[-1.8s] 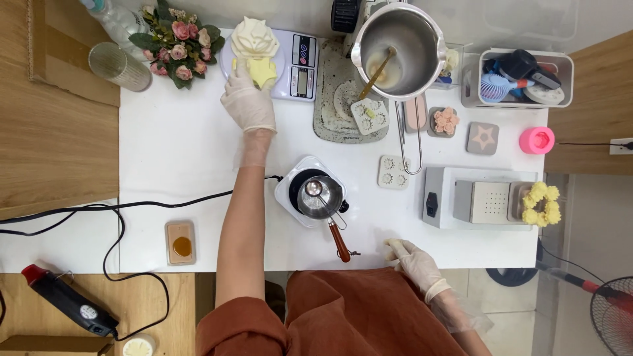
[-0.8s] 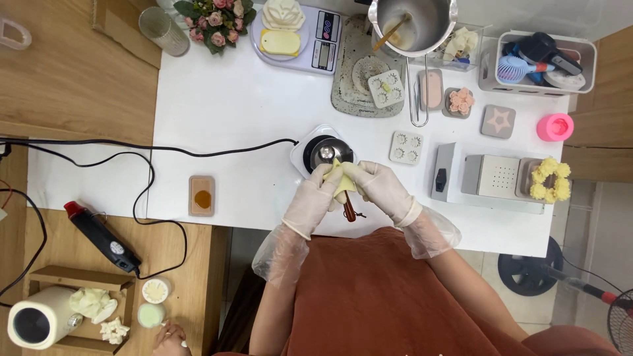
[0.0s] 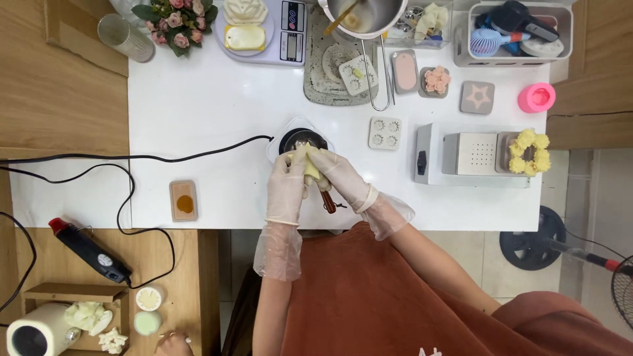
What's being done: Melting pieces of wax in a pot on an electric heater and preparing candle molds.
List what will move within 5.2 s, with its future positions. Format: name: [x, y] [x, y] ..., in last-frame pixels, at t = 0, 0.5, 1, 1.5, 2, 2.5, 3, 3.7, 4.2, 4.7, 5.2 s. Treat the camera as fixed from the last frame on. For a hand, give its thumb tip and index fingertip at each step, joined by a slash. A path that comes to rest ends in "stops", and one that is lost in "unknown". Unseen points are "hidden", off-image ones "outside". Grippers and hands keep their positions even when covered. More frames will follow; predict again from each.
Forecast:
yellow wax star: [311, 166] [300, 168] [292, 158] [286, 148] [289, 156] [285, 162] [274, 172] [269, 180] [271, 180] [287, 177] [291, 157]
small steel pot with wooden handle: [306, 144] [306, 144] [306, 144] [306, 144] [306, 144] [306, 144] [304, 150] [290, 146] [288, 147] [284, 141] [284, 141]
left hand: [301, 152]/[303, 155] [296, 150]/[295, 166] [281, 136]/[287, 160] [283, 127]/[287, 153] [280, 130]/[286, 152] [276, 137]/[283, 160] [257, 149]/[273, 166] [251, 163]/[268, 176] [252, 161]/[270, 175] [264, 156]/[285, 164] [280, 137]/[293, 155]
right hand: [313, 150]/[309, 168] [299, 159]/[297, 178] [290, 155]/[288, 171] [289, 147]/[289, 161] [300, 152]/[319, 158] [304, 148]/[326, 158] [319, 199]/[326, 194] [300, 198]/[310, 199] [298, 200]/[309, 200] [335, 161]/[340, 176] [294, 141]/[301, 158]

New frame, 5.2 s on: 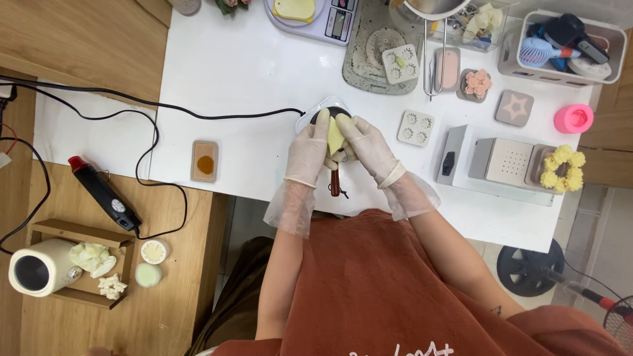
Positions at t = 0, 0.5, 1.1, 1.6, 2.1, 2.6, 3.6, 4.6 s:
yellow wax star: [334, 135] [335, 133] [350, 136] [350, 137] [347, 137] [344, 124] [331, 127] [310, 131]
left hand: [329, 113]/[335, 135] [329, 116]/[332, 129] [339, 113]/[345, 127] [339, 117]/[341, 129] [345, 117]/[347, 130] [350, 115]/[349, 124] [346, 107]/[343, 119] [293, 109]/[310, 127]
right hand: [342, 120]/[344, 139] [335, 129]/[332, 144] [386, 114]/[349, 151] [382, 115]/[348, 136] [351, 132]/[344, 144] [349, 126]/[338, 139] [350, 121]/[343, 136] [344, 140]/[336, 122]

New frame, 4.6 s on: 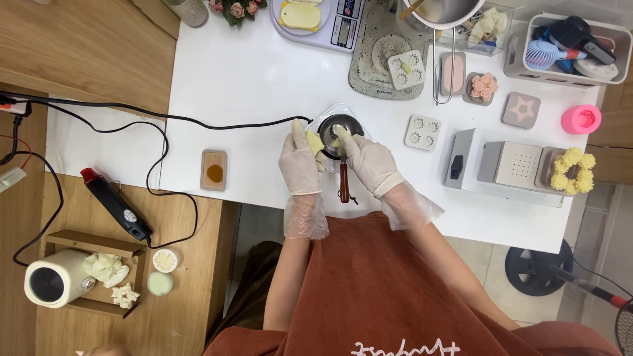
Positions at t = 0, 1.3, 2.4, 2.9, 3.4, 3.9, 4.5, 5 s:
yellow wax star: [315, 142] [376, 177] [349, 149] [335, 149] [332, 147] [334, 146] [327, 143] [323, 138]
left hand: [297, 121]/[314, 138] [387, 183]/[384, 175] [336, 138]/[341, 154] [339, 131]/[338, 150] [344, 130]/[344, 151] [348, 128]/[347, 146] [343, 122]/[342, 138] [318, 114]/[330, 132]
right hand: [348, 150]/[340, 132] [386, 125]/[386, 108] [358, 136]/[354, 152] [342, 143]/[340, 171] [343, 150]/[344, 170] [345, 151]/[340, 165] [340, 143]/[339, 166] [339, 139]/[350, 154]

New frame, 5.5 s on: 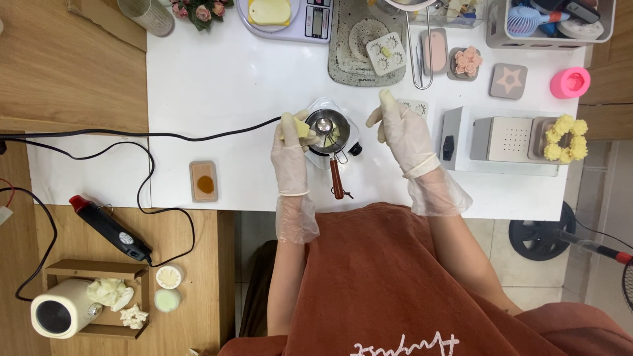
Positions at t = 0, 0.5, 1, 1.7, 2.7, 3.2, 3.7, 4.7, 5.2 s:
yellow wax star: [302, 129] [301, 134] [316, 144] [313, 143] [310, 155] [315, 156] [321, 150] [324, 147] [315, 141]
left hand: [287, 116]/[304, 115] [283, 125]/[307, 120] [299, 141]/[318, 122] [299, 129]/[308, 137] [336, 153]/[319, 155] [341, 153]/[328, 158] [340, 146]/[328, 151] [325, 127]/[331, 120] [336, 135]/[323, 145]
right hand: [385, 94]/[371, 127] [374, 109]/[363, 139] [319, 133]/[322, 156] [312, 130]/[314, 152] [322, 167]/[321, 169] [322, 164]/[319, 162] [323, 157]/[327, 158] [327, 137]/[332, 151] [327, 160]/[333, 169]

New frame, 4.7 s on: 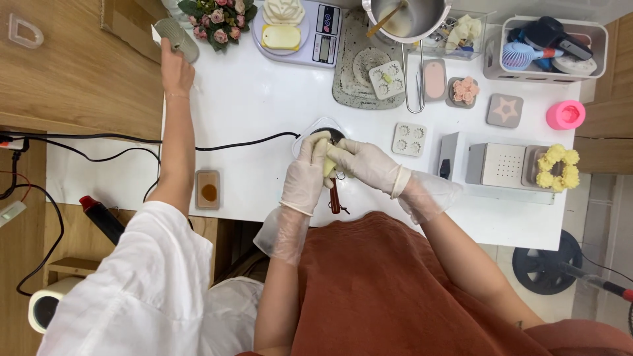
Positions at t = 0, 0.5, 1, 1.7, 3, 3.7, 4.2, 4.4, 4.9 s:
yellow wax star: [326, 161] [319, 156] [317, 157] [295, 141] [281, 132] [280, 28] [282, 33] stops
left hand: [328, 143]/[335, 137] [338, 150]/[326, 160] [338, 149]/[328, 167] [284, 126]/[303, 144] [270, 125]/[283, 119] [285, 29]/[268, 21] [275, 26]/[265, 34] [258, 33]/[258, 44] [260, 169]/[277, 171]
right hand: [330, 152]/[334, 166] [330, 174]/[335, 184] [323, 165]/[327, 172] [332, 148]/[346, 153] [392, 141]/[386, 160] [409, 159]/[402, 179] [410, 167]/[404, 187] [405, 171]/[401, 188] [354, 178]/[363, 148]

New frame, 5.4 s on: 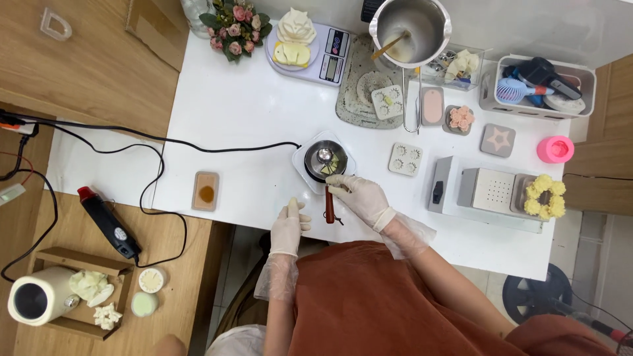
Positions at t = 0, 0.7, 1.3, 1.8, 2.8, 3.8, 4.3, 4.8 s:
small metal spoon: [324, 156] [324, 156] [324, 156] [324, 156] [324, 156] [324, 156] [325, 161] [339, 166]
small yellow wax scrap: [388, 100] [388, 100] [388, 105] [369, 157] [313, 187] hidden hidden hidden
left hand: [291, 199]/[303, 206] [292, 209]/[314, 212] [287, 219]/[305, 221] [292, 207]/[306, 206] [307, 174]/[308, 164] [294, 196]/[290, 189] [306, 195]/[306, 194] [332, 204]/[344, 208]
right hand: [330, 190]/[329, 182] [374, 144]/[377, 139] [387, 110]/[393, 108] [370, 162]/[372, 156] [401, 193]/[407, 178] [332, 210]/[331, 188] [318, 168]/[321, 162] [341, 159]/[349, 158]

